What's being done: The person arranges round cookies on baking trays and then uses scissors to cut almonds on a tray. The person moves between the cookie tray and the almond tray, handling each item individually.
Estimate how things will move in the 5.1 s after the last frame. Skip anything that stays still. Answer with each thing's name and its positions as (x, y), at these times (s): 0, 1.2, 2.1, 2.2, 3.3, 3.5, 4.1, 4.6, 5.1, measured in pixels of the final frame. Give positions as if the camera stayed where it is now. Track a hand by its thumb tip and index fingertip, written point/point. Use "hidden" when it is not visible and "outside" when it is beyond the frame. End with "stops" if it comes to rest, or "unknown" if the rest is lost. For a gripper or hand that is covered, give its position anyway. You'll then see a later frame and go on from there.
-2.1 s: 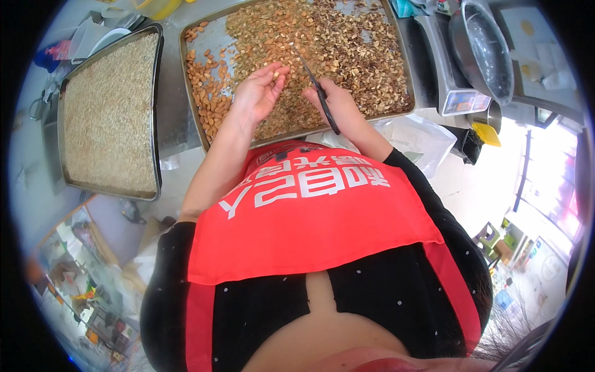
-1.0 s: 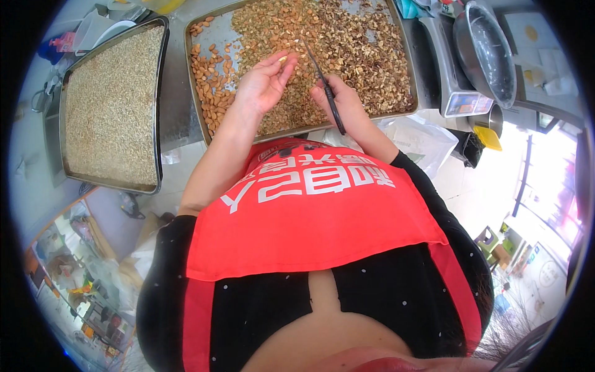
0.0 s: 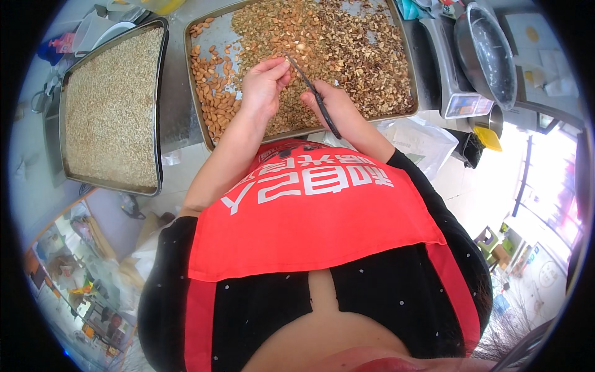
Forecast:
a few almonds: hidden hidden hidden hidden (229, 49) (254, 53) (280, 61) stops
left hand: (284, 62)/(283, 59) (280, 67)/(279, 62) (283, 70)/(276, 65) (282, 69)/(275, 66) (223, 51)/(229, 50) (251, 54)/(254, 51) (284, 66)/(286, 69) (270, 63)/(277, 57) (278, 67)/(282, 66)
right hand: (302, 98)/(310, 99) (300, 109)/(318, 99) (302, 103)/(312, 106) (302, 102)/(312, 104) (303, 99)/(310, 99) (302, 97)/(311, 92) (298, 105)/(313, 99) (305, 96)/(317, 96) (296, 108)/(315, 98)

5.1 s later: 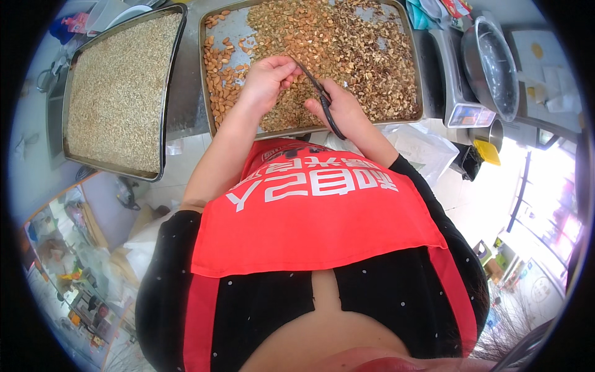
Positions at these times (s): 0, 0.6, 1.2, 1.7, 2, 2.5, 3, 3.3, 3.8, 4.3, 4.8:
almond: hidden hidden hidden hidden hidden hidden (290, 55) (291, 59) (301, 61) hidden hidden
left hand: (291, 63)/(295, 63) (292, 60)/(297, 58) (286, 54)/(291, 54) (299, 59)/(303, 63) (300, 61)/(303, 65) (243, 50)/(246, 48) (288, 60)/(284, 50) (291, 62)/(278, 49) (294, 63)/(284, 53) (235, 49)/(231, 45) (216, 39)/(226, 37)
right hand: (306, 104)/(324, 97) (312, 95)/(325, 96) (311, 95)/(326, 91) (312, 97)/(328, 90) (311, 92)/(322, 93) (314, 93)/(326, 92) (302, 104)/(320, 90) (303, 104)/(320, 93) (312, 95)/(323, 94) stops

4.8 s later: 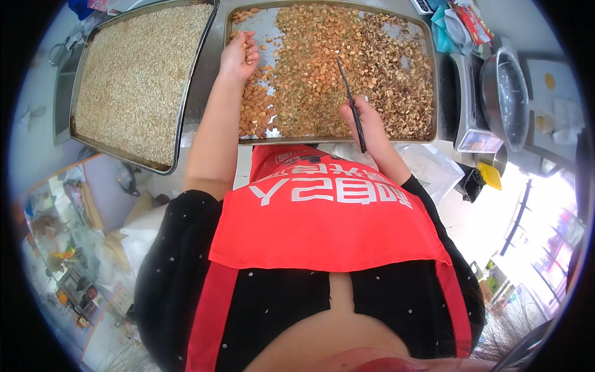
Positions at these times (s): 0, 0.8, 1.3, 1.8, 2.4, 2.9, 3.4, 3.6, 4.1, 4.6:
black scissors: (352, 102) (359, 101) (360, 103) (358, 102) (386, 89) (378, 101) (362, 104) (357, 102) (352, 101) (356, 99)
handful of almonds: (248, 48) (321, 63) (317, 66) (328, 66) (319, 71) (327, 70) (336, 70) (333, 67) (324, 66) (313, 71)
left hand: (244, 34)/(255, 34) (323, 55)/(329, 67) (321, 53)/(332, 52) (330, 57)/(330, 61) (325, 68)/(326, 66) (341, 78)/(347, 75) (339, 70)/(337, 70) (336, 70)/(334, 71) (324, 62)/(326, 67) (318, 60)/(324, 60)
right hand: (339, 109)/(347, 106) (341, 107)/(355, 98) (341, 107)/(355, 97) (339, 111)/(357, 102) (371, 91)/(375, 90) (365, 102)/(370, 101) (345, 108)/(360, 107) (342, 105)/(354, 105) (338, 100)/(346, 105) (342, 98)/(350, 102)

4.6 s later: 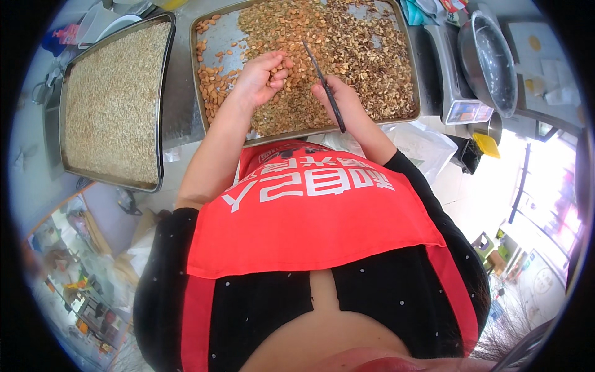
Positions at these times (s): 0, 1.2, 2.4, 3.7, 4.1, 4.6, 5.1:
handful of almonds: (278, 68) (284, 61) (294, 60) (280, 64) (293, 62) (293, 60) (286, 63)
left hand: (280, 56)/(287, 54) (284, 54)/(289, 58) (294, 56)/(292, 55) (279, 60)/(288, 58) (292, 65)/(299, 72) (292, 62)/(297, 72) (285, 57)/(294, 64)

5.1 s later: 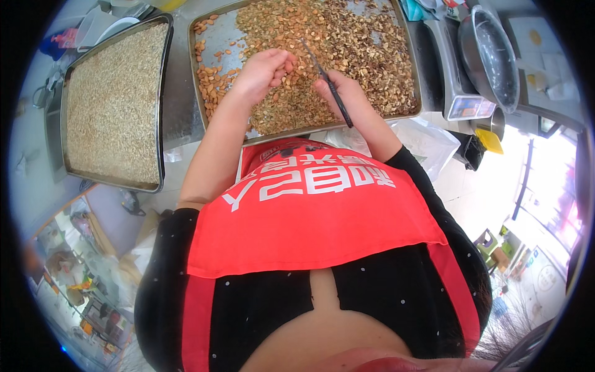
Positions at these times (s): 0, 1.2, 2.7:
left hand: (284, 55)/(293, 61) (276, 49)/(288, 54) (300, 73)/(300, 70)
right hand: (316, 84)/(321, 88) (309, 90)/(322, 89) (322, 89)/(338, 86)

